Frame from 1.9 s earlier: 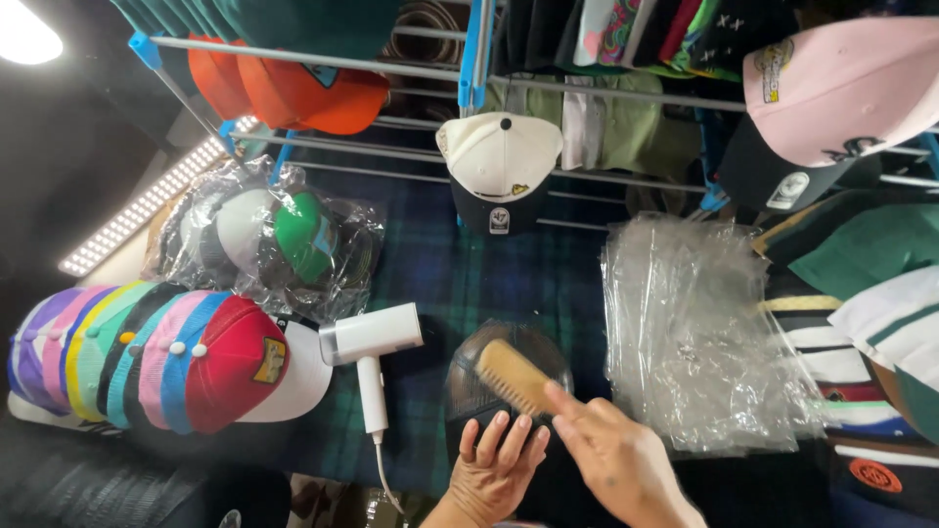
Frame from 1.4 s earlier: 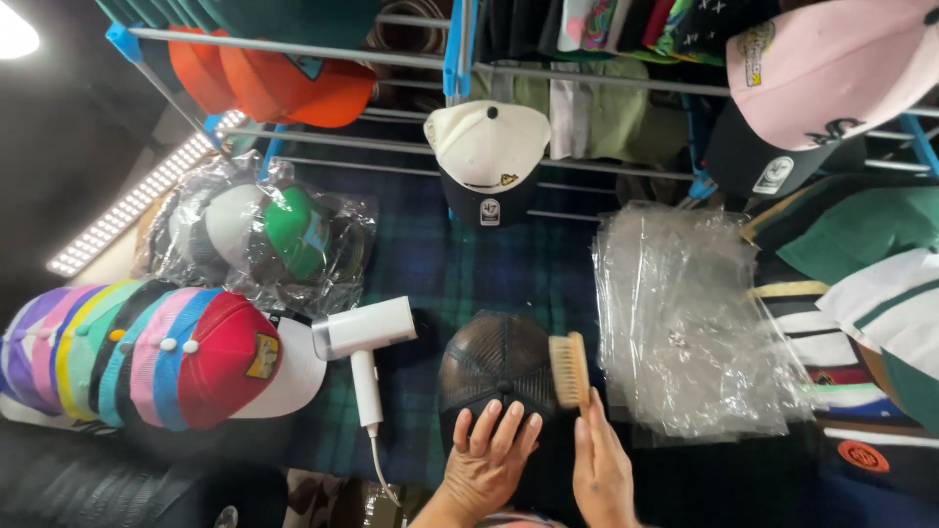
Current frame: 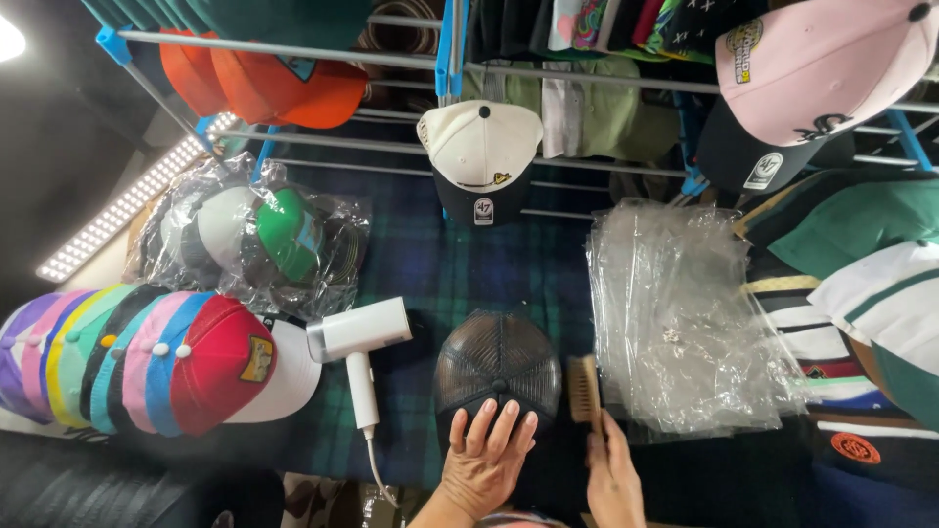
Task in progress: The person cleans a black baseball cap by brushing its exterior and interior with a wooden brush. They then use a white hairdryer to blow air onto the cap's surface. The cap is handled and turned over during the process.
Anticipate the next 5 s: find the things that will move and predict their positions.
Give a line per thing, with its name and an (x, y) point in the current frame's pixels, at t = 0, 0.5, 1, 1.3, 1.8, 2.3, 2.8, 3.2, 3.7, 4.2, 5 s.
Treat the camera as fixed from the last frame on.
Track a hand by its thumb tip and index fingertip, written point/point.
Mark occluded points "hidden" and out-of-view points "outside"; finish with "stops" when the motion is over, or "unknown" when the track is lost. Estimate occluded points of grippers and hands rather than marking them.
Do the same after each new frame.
wooden brush: (585, 393) (527, 389) (574, 358) (562, 371) (493, 347) (451, 321) (435, 320) (428, 352) (426, 394) (412, 407) (436, 353)
left hand: (529, 441)/(534, 419) (532, 442)/(535, 423) (533, 442)/(538, 421) (554, 460)/(533, 407) (466, 363)/(449, 371) (425, 327)/(427, 327) (415, 329)/(406, 348) (411, 394)/(415, 394) (408, 428)/(422, 450) (399, 441)/(403, 466) (415, 379)/(409, 401)
right hand: (597, 437)/(604, 412) (565, 447)/(558, 404) (594, 394)/(592, 376) (569, 434)/(586, 413) (502, 438)/(493, 421) (496, 426)/(490, 417) (498, 431)/(492, 419) stops

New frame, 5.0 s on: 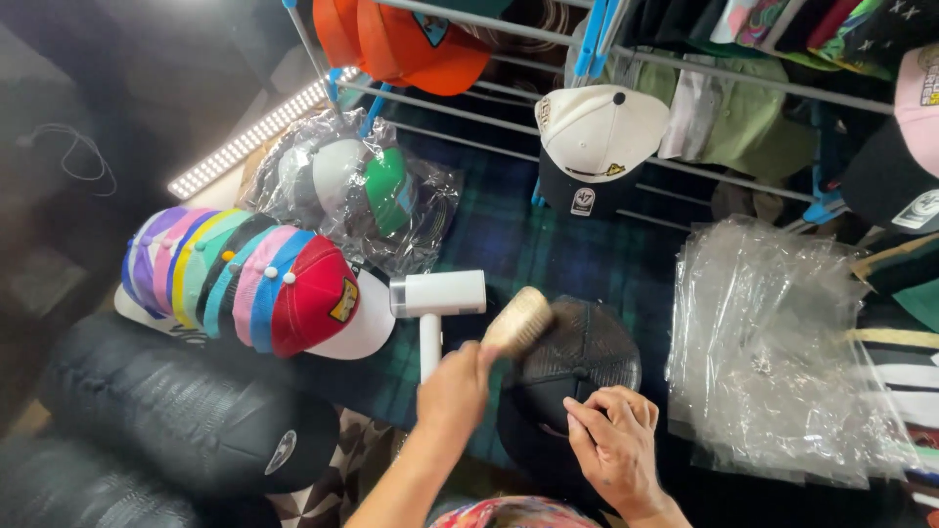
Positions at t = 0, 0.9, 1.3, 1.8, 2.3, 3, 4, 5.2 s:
wooden brush: (514, 327) (582, 290) (535, 282) (551, 274) (582, 323) (491, 366) (637, 398) (612, 477)
left hand: (491, 348)/(478, 368) (547, 328)/(517, 337) (510, 292)/(486, 303) (519, 282)/(511, 289) (541, 359)/(511, 369) (471, 400)/(475, 418) (509, 414)/(502, 426) (495, 417)/(499, 425)
right hand: (573, 414)/(565, 403) (568, 410)/(568, 410) (571, 413)/(564, 402) (573, 413)/(567, 403) (568, 406)/(574, 419) (568, 413)/(567, 402) (634, 451)/(634, 434) (625, 507)/(644, 516)

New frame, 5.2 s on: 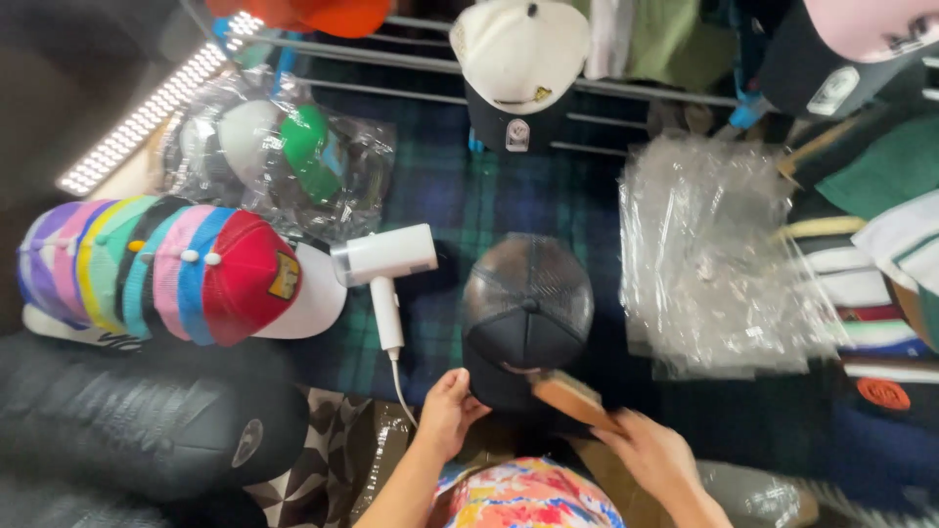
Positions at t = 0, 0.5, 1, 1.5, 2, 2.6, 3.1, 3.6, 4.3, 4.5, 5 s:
wooden brush: (575, 402) (636, 390) (629, 333) (567, 389) (619, 299) (613, 356) (662, 336) stops
white hairdryer: (383, 267) (383, 267) (383, 267) (383, 267) (383, 267) (383, 267) (390, 265) (496, 226) (589, 240) (541, 231) (557, 218)
left hand: (467, 371)/(472, 378) (486, 387)/(471, 390) (485, 387)/(473, 391) (484, 385)/(471, 391) (483, 386)/(466, 390) (424, 356)/(423, 351) (411, 298)/(401, 297) (460, 273)/(459, 240) (533, 256)/(532, 242) (484, 252)/(490, 235) (515, 230)/(503, 237)
right hand: (599, 433)/(618, 439) (649, 434)/(671, 448) (640, 381)/(662, 408) (577, 433)/(587, 433) (615, 346)/(600, 370) (623, 408)/(638, 375) (553, 345)/(557, 320) (528, 357)/(528, 333) stops

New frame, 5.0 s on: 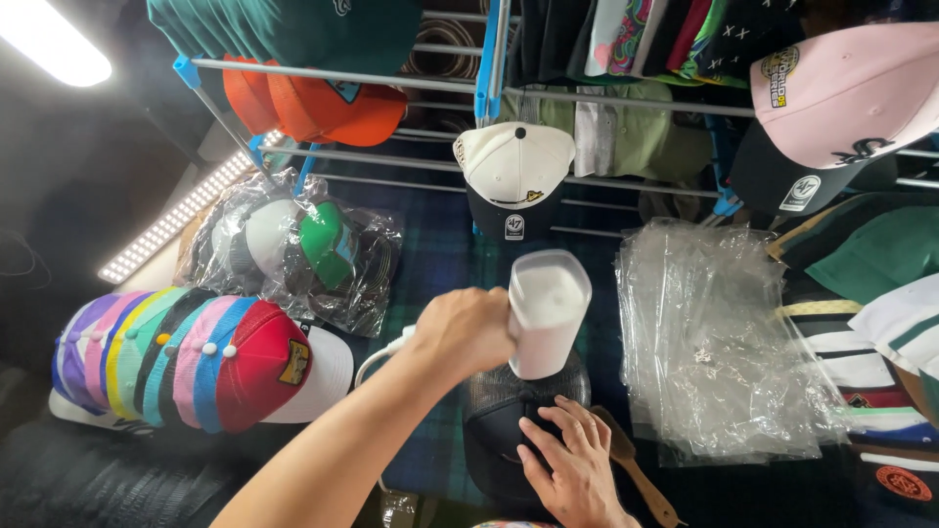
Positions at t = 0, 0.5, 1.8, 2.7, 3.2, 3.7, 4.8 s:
white hairdryer: (544, 314) (528, 287) (524, 340) (406, 398) (412, 361) (491, 271) (511, 332)
left hand: (505, 326)/(495, 330) (490, 311)/(486, 315) (468, 373)/(470, 354) (413, 431)/(410, 431) (411, 394)/(409, 387) (461, 291)/(454, 295) (466, 366)/(461, 357)
right hand: (523, 448)/(522, 423) (522, 448)/(522, 423) (525, 450)/(524, 425) (530, 394)/(543, 350) (528, 396)/(541, 351) (528, 395)/(541, 353) (544, 392)/(543, 355)

